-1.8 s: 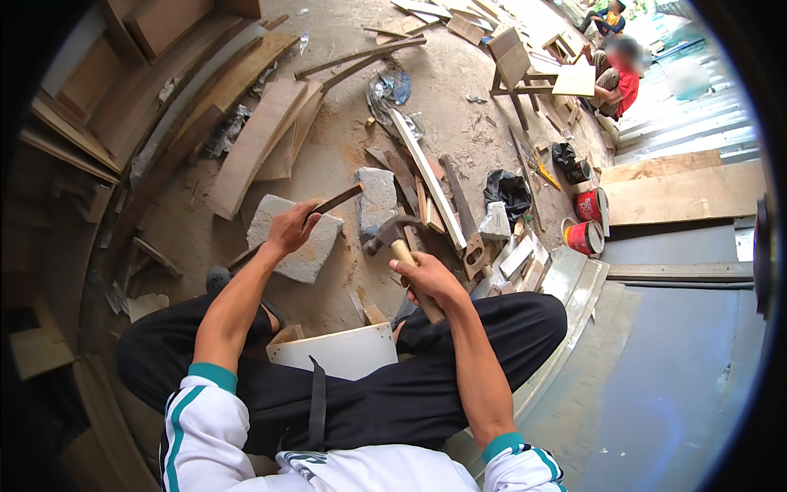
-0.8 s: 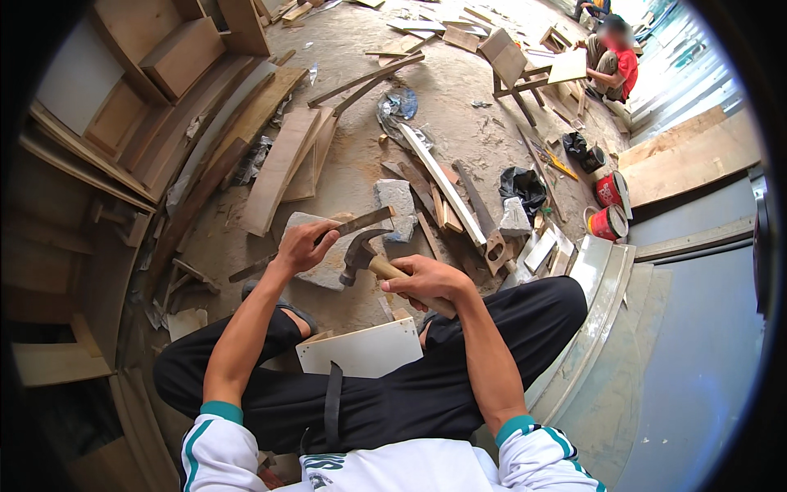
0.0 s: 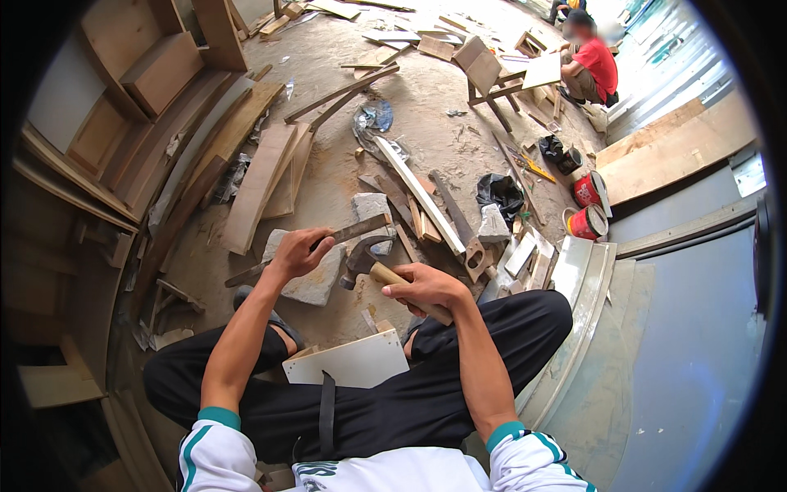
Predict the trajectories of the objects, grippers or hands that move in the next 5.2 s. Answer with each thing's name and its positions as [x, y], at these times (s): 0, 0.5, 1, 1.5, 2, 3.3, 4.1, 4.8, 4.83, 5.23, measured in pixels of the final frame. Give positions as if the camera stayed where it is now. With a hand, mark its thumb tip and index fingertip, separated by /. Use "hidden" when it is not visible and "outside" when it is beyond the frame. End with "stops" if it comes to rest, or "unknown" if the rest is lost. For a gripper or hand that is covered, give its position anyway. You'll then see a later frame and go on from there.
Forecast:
claw hammer with wooden handle: [385, 274] [393, 259] [412, 243] [426, 239] [417, 247] [416, 251] [422, 242] [421, 237] stops
long dark wooden strip: [307, 248] [317, 244] [326, 235] [335, 235] [338, 237] [334, 240] [327, 240] [331, 242] [330, 242] [339, 249]
left hand: [332, 241]/[331, 235] [340, 236]/[337, 234] [337, 232]/[331, 248] [342, 242]/[331, 245] [345, 242]/[333, 251] [337, 246]/[329, 251] [332, 245]/[327, 253] [339, 244]/[330, 257] [339, 244]/[330, 257] [348, 248]/[332, 266]
right hand: [384, 291]/[392, 295] [387, 273]/[390, 276] [405, 260]/[409, 256] [419, 256]/[425, 260] [413, 263]/[419, 268] [413, 270]/[419, 273] [417, 261]/[422, 265] [415, 254]/[418, 258] [415, 253]/[419, 258] [419, 246]/[437, 247]

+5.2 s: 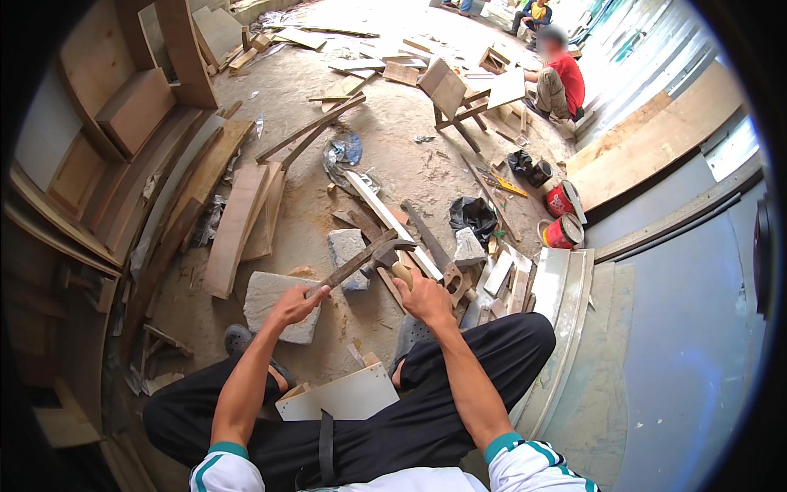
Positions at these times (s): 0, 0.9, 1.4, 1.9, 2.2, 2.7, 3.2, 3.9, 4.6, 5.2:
claw hammer with wooden handle: [401, 271] [379, 283] [382, 318] [372, 340] [372, 340] [372, 340] [372, 340] [372, 340] [368, 326] [371, 325]
long dark wooden strip: [320, 289] [287, 281] [308, 296] [301, 307] [300, 309] [299, 300] [289, 303] [285, 307] [235, 341] [199, 316]
left hand: [328, 288]/[314, 306] [309, 258]/[296, 283] [316, 295]/[316, 302] [307, 312]/[296, 312] [308, 310]/[297, 311] [307, 302]/[299, 309] [300, 306]/[289, 311] [290, 300]/[290, 314] [237, 332]/[229, 335] [208, 317]/[194, 307]
right hand: [397, 280]/[414, 279] [374, 293]/[389, 293] [378, 329]/[391, 327] [375, 322]/[380, 327] [380, 296]/[384, 298] [392, 285]/[395, 284] [466, 263]/[466, 265] [385, 306]/[398, 309] [379, 328]/[386, 329] [383, 330]/[391, 331]

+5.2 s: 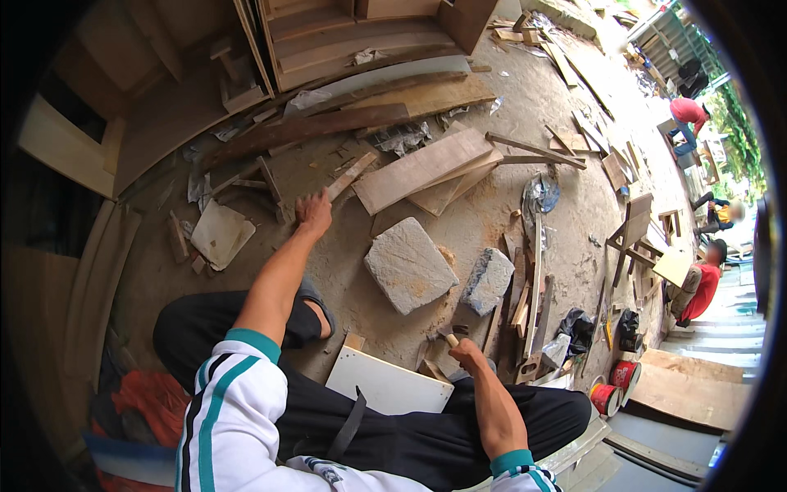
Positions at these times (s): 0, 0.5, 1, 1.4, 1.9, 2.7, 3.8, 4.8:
claw hammer with wooden handle: [453, 341] [449, 338] [458, 349] [458, 349] [459, 362] [459, 362] [459, 362] [458, 355]
brown wooden strip with pale patches: hidden hidden [533, 319] [533, 319] [533, 319] [532, 313] [520, 336] [434, 272]
left hand: [329, 207]/[322, 187] [369, 263]/[364, 260] [433, 314]/[426, 306] [421, 306]/[424, 278] unknown
right hand: [454, 351]/[457, 356] [450, 347]/[453, 352] [453, 359]/[452, 362] [453, 356]/[460, 368] [490, 356]/[499, 354] [496, 353]/[503, 351] [491, 331]/[487, 332] [448, 361]/[460, 357]

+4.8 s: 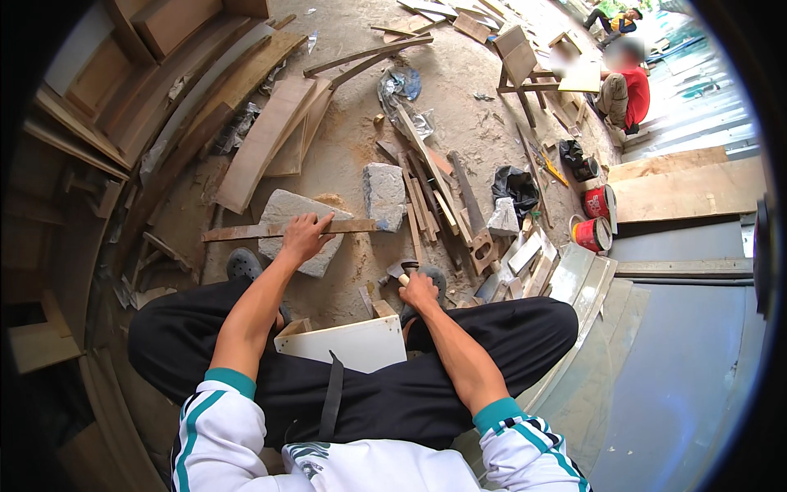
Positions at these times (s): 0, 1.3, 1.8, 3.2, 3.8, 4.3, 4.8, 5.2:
claw hammer with wooden handle: [405, 280] [402, 256] [394, 240] [377, 245] [382, 258] [379, 241] [378, 243] [411, 245]
brown wooden strip with pale patches: [290, 230] [294, 220] [287, 220] [287, 208] [288, 208] [286, 205] [286, 213] [281, 217]
left hand: [332, 237]/[333, 215] [334, 226]/[327, 205] [331, 213]/[318, 194] [332, 216]/[323, 198] [332, 215]/[323, 199] [333, 214]/[325, 198] [332, 213]/[323, 197] [338, 231]/[329, 206]
right hand: [401, 291]/[412, 281] [393, 265]/[399, 272] [388, 249]/[392, 250] [369, 252]/[374, 258] [372, 259]/[374, 260] [371, 246]/[373, 252] [370, 248]/[376, 259] [399, 255]/[408, 266]

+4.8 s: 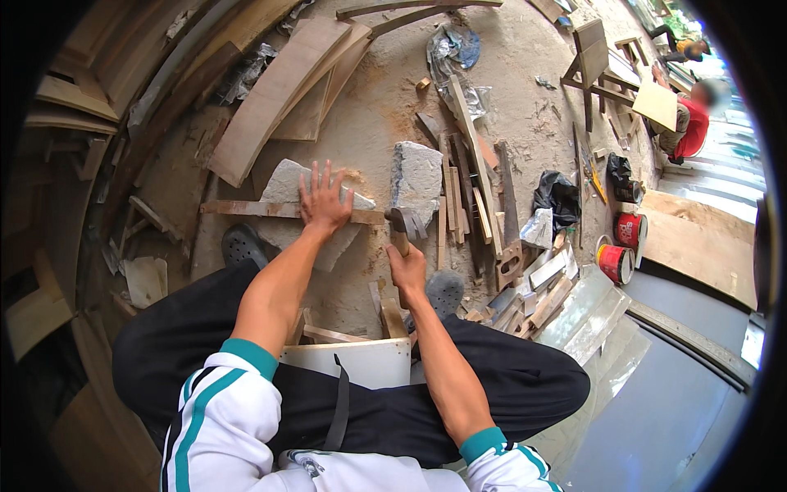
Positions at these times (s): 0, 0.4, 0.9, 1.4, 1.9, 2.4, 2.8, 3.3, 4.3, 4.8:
claw hammer with wooden handle: [401, 242] [441, 258] [487, 309] [457, 291] [447, 307] [450, 307] [455, 298] [464, 272] [471, 253] [449, 248]
brown wooden strip with pale patches: [294, 212] [293, 207] [317, 204] [353, 212] [349, 236] [350, 235] [347, 227] [343, 212] [352, 214] [336, 217]
left hand: [350, 192]/[342, 170] [355, 216]/[348, 185] [360, 204]/[358, 184] [408, 201]/[400, 190] [400, 220]/[371, 222] [404, 221]/[376, 224] [394, 213]/[368, 218] [397, 208]/[364, 212] [397, 201]/[374, 211] [389, 200]/[358, 210]
right hand: [390, 244]/[395, 256] [423, 266]/[430, 279] [465, 317]/[472, 322] [449, 309]/[455, 318] [442, 326]/[449, 332] [444, 324]/[449, 333] [449, 314]/[453, 324] [460, 288]/[457, 294] [464, 260]/[462, 278] [442, 253]/[441, 269]

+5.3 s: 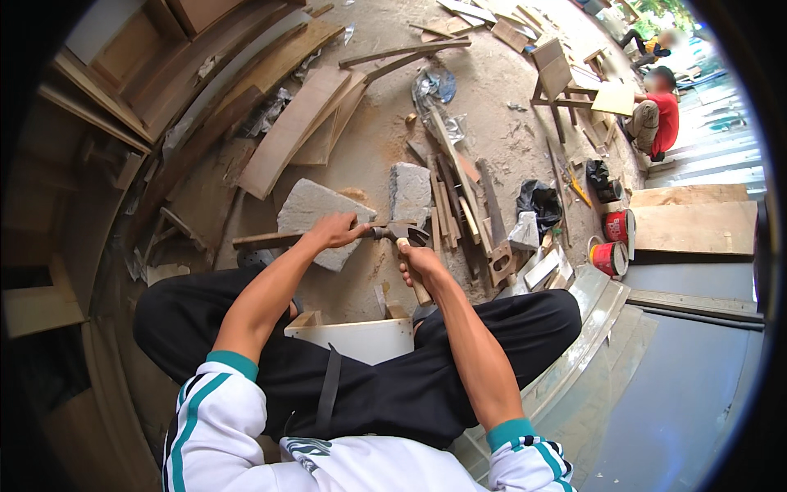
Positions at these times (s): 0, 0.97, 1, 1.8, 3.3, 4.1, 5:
claw hammer with wooden handle: [405, 247] [354, 242] [354, 242] [349, 236] [353, 231] [342, 232] [320, 219]
brown wooden strip with pale patches: [310, 237] [282, 248] [282, 248] [307, 229] stops
left hand: [368, 228]/[349, 232] [321, 245]/[315, 227] [322, 245]/[314, 225] [352, 240]/[349, 221] [365, 233]/[357, 235] [353, 230]/[352, 229] [318, 212]/[317, 222]
right hand: [400, 245]/[400, 259] [352, 231]/[349, 234] [352, 229]/[350, 233] [345, 223]/[341, 228] [396, 175]/[376, 188] [397, 163]/[385, 163] [290, 216]/[297, 204]

